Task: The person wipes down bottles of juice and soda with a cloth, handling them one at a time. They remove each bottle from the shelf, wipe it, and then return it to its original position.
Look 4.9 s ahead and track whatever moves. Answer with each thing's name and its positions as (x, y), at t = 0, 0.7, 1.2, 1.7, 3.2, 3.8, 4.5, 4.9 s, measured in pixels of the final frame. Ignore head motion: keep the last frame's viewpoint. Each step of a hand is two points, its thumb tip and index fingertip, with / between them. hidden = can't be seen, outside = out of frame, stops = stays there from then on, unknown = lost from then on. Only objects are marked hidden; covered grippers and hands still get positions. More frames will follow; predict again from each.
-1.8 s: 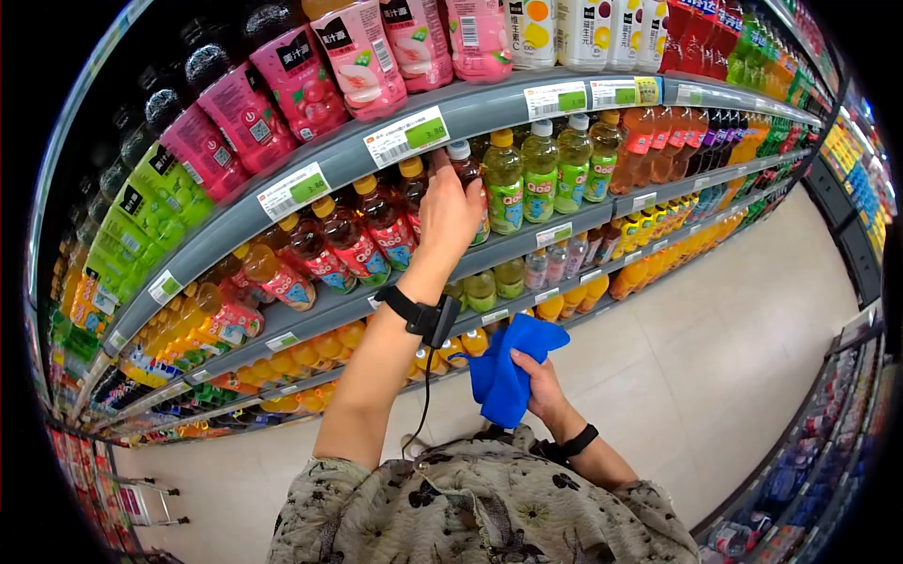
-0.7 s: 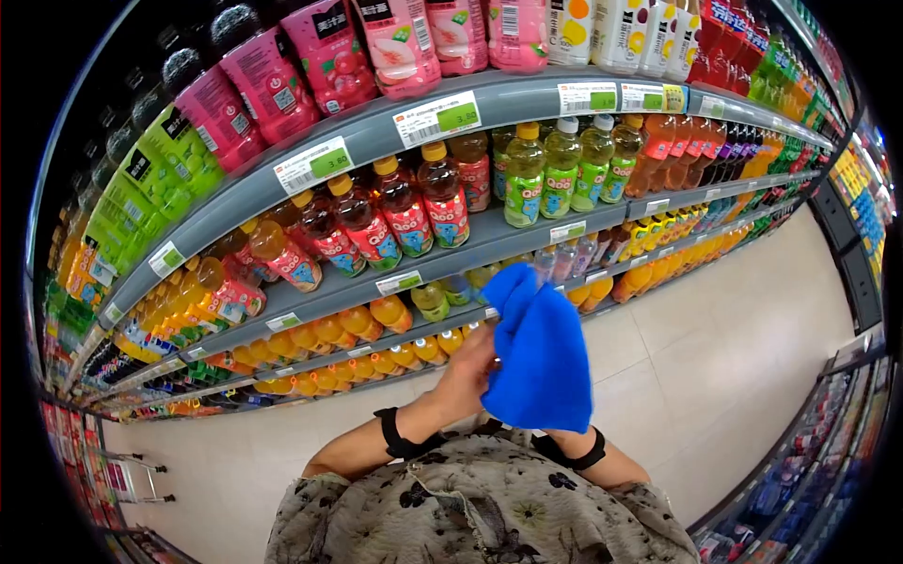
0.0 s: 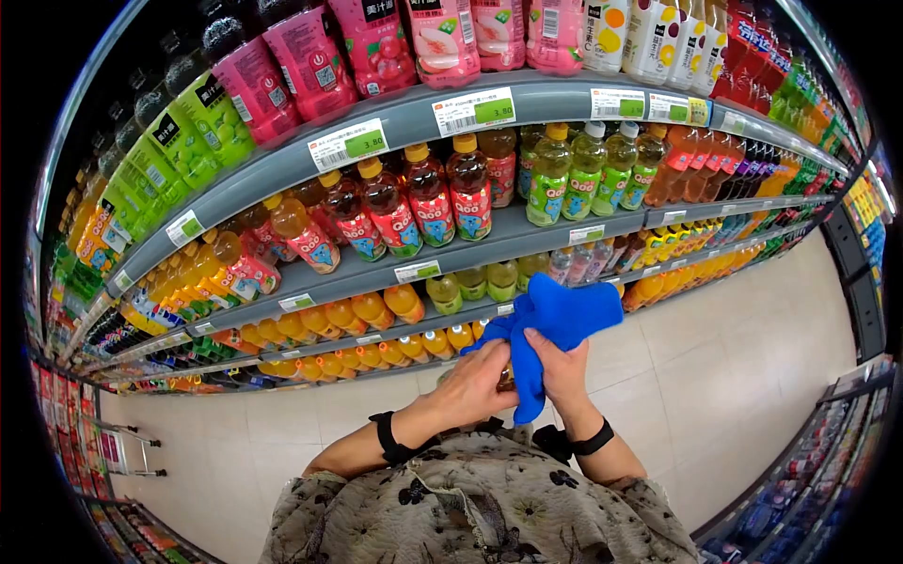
blue cloth: (553, 324) (553, 337) (512, 329) (519, 346) (512, 381) (509, 361) (493, 296) (490, 292)
red-label juice bottle with white cap: (505, 375) (488, 332) (480, 345) (462, 322) (462, 284) (514, 239) (523, 185) (517, 176)
left hand: (519, 389)/(516, 346) (517, 346)/(497, 304) (471, 336)/(480, 297) (437, 298)/(432, 263) (476, 290)/(466, 252) (540, 243)/(506, 205) (545, 188)/(518, 146) (540, 181)/(508, 143)
right hand: (526, 328)/(532, 310) (507, 361)/(516, 313) (502, 321)/(479, 303) (494, 369)/(475, 342) (502, 381)/(491, 360) (513, 330)/(502, 304) (499, 230)/(519, 219) (490, 237)/(529, 224)

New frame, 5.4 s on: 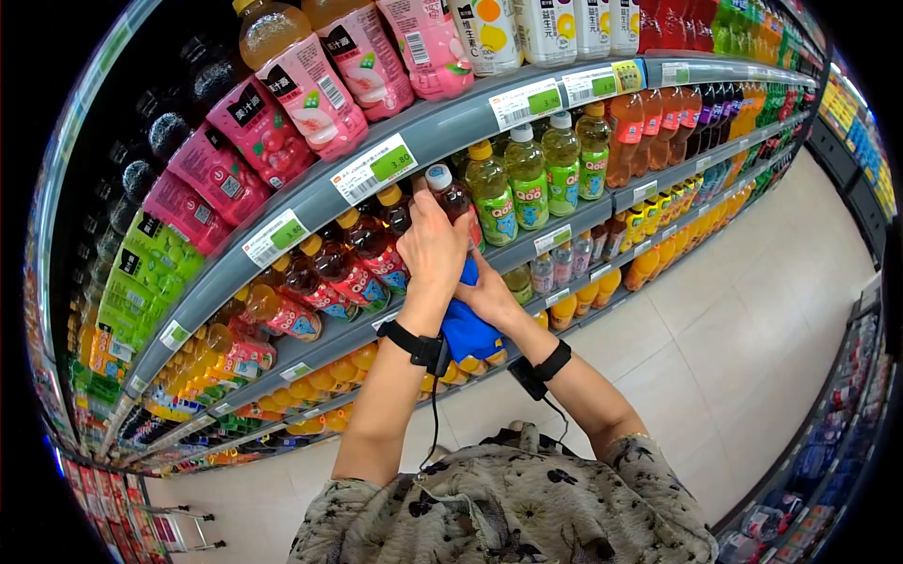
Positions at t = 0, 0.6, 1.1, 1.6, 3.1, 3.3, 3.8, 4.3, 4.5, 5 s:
blue cloth: (467, 327) (526, 347) (585, 390) (612, 333) (508, 350) (472, 323) (445, 335) hidden hidden hidden
green-label juice bottle with yellow cap: (491, 196) (491, 196) (491, 196) (496, 178) (539, 394) (524, 405) (459, 425) (517, 434) (497, 411) (487, 359)
left hand: (469, 210)/(422, 178) (467, 213)/(421, 176) (505, 196)/(461, 155) (513, 192)/(468, 162) (569, 403)/(532, 358) (552, 409)/(513, 371) (508, 392)/(429, 387) (559, 392)/(491, 383) (549, 389)/(489, 356) (543, 356)/(454, 321)
right hand: (446, 280)/(473, 240) (545, 314)/(513, 319) (616, 366)/(573, 356) (623, 307)/(592, 297) (518, 329)/(514, 317) (504, 301)/(485, 318) (512, 349)/(485, 309) unknown

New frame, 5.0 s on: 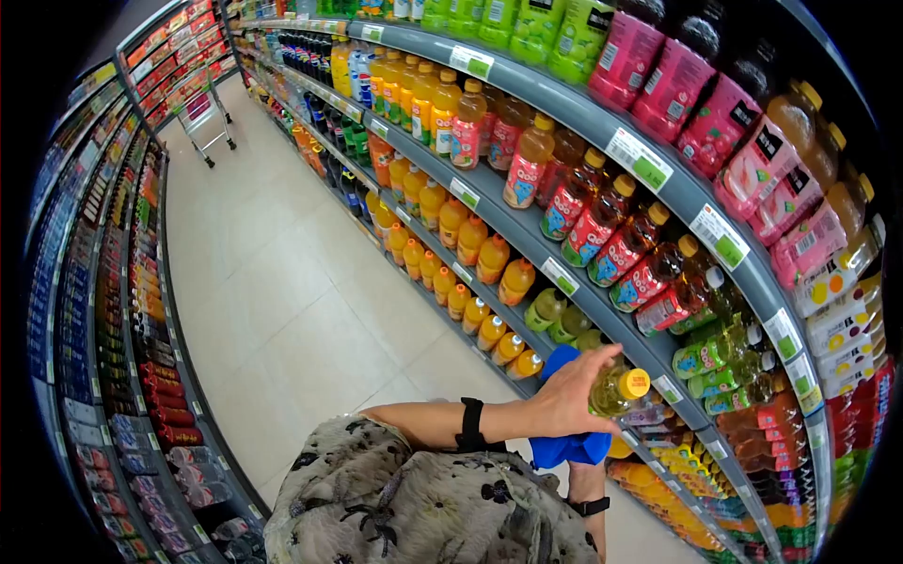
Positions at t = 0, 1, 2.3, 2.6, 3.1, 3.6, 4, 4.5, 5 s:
blue cloth: hidden (603, 452) (613, 499) (613, 499) (617, 505) (621, 507) (716, 488) (686, 481) (640, 482)
green-label juice bottle with yellow cap: (614, 391) (676, 367) (699, 320) stops
green-label juice bottle with white cap: (713, 352) (713, 352) (713, 352) (713, 352) (720, 345) (702, 366) (630, 428) (590, 473) (615, 462)
left hand: (614, 430)/(622, 347) (673, 397)/(686, 345) (698, 351)/(706, 310) (703, 362)/(712, 320) (730, 368)/(750, 313) (710, 399)/(730, 362) (637, 473)/(671, 432) (608, 508)/(651, 485) (630, 498)/(675, 468)

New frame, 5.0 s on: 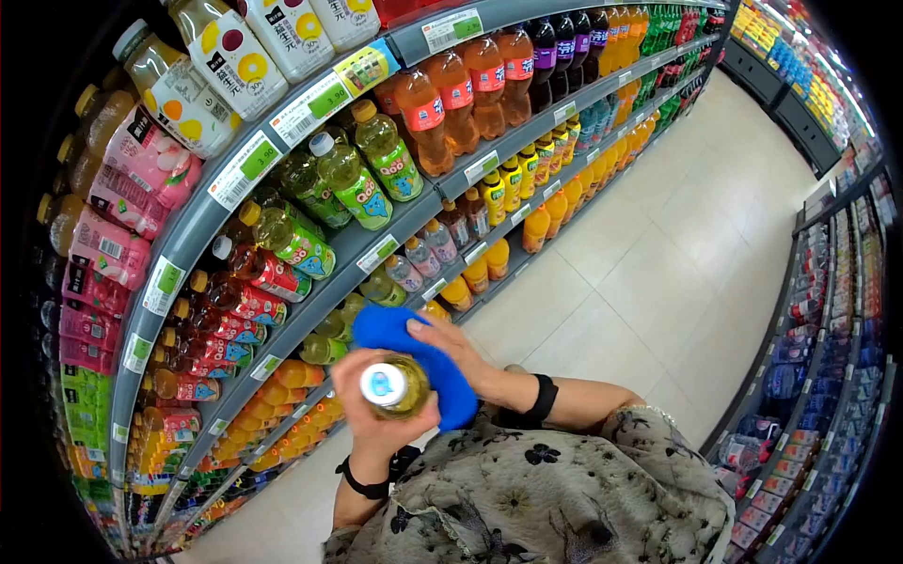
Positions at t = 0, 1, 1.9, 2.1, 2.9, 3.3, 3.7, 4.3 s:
blue cloth: (423, 360) (454, 367) (445, 338) (427, 338) (455, 352) (489, 314) (510, 311) (515, 324)
green-label juice bottle with white cap: (395, 386) (407, 349) (354, 302) (324, 280) (328, 213) (318, 205) (310, 207) (307, 213)
left hand: (428, 389)/(375, 353) (446, 369)/(404, 326) (407, 324)/(353, 294) (375, 288)/(322, 269) (356, 227)/(304, 220) (351, 224)/(296, 217) (344, 224)/(289, 219) (366, 164)/(311, 149)
right hand: (411, 323)/(394, 318) (429, 327)/(404, 324) (438, 306)/(425, 310) (428, 326)/(423, 308) (452, 330)/(446, 315) (510, 269)/(485, 290) (534, 266)/(505, 281) (495, 301)/(481, 294)

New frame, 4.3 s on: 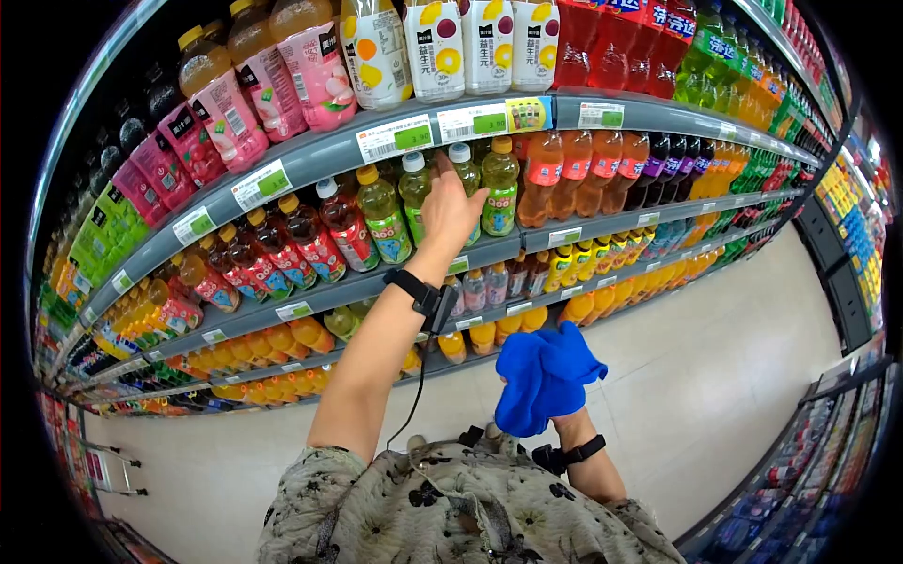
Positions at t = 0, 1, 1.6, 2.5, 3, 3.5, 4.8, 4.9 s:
blue cloth: (543, 376) (524, 368) (520, 353) (482, 376) (502, 387) (539, 360) (569, 355) (569, 354)
green-label juice bottle with white cap: (466, 183) (491, 368) (477, 357) (427, 325) (490, 333) (475, 234) (468, 190) (468, 189)
left hand: (485, 188)/(445, 152) (495, 377)/(496, 333) (499, 370)/(471, 316) (439, 321)/(407, 278) (501, 365)/(478, 308) (504, 251)/(475, 224) (480, 204)/(441, 175) (479, 205)/(441, 176)
right hand: (536, 350)/(525, 340) (503, 345)/(504, 329) (485, 330)/(479, 308) (442, 363)/(448, 320) (488, 335)/(469, 327) (527, 337)/(525, 328) (559, 326)/(557, 326) (559, 328)/(556, 327)

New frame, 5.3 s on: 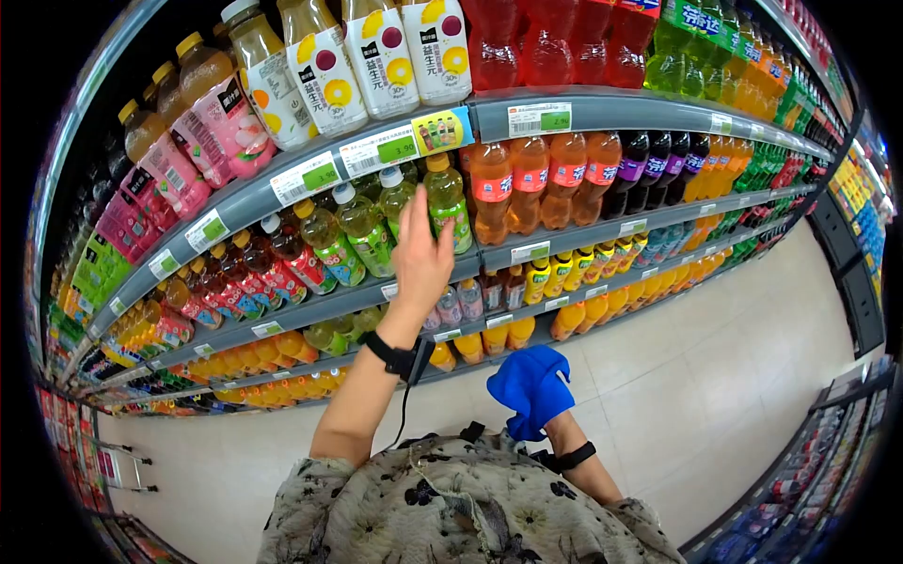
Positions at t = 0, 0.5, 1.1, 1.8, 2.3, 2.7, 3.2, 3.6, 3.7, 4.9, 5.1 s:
blue cloth: (532, 388) (534, 388) (555, 368) (500, 372) (518, 386) (505, 372) (509, 420) (516, 417) (519, 413) (484, 416) (478, 416)
green-label juice bottle with yellow cap: (449, 203) (464, 201) (488, 362) (504, 419) (465, 371) (481, 404) (433, 384) (468, 369) (468, 368) (415, 339) (436, 347)
left hand: (446, 220)/(413, 183) (479, 212)/(445, 176) (497, 378)/(483, 334) (502, 435)/(495, 379) (489, 390)/(445, 345) (502, 418)/(466, 373) (438, 382)/(390, 324) (490, 406)/(489, 362) (492, 405)/(489, 360) (451, 356)/(420, 316) (466, 368)/(434, 318)
right hand: (515, 372)/(513, 362) (520, 369)/(518, 362) (522, 349)/(525, 328) (465, 371)/(471, 363) (455, 395)/(462, 358) (467, 388)/(461, 353) (468, 418)/(456, 394) (483, 396)/(473, 378) (485, 389)/(477, 371) (482, 388)/(468, 386) (481, 393)/(471, 395)

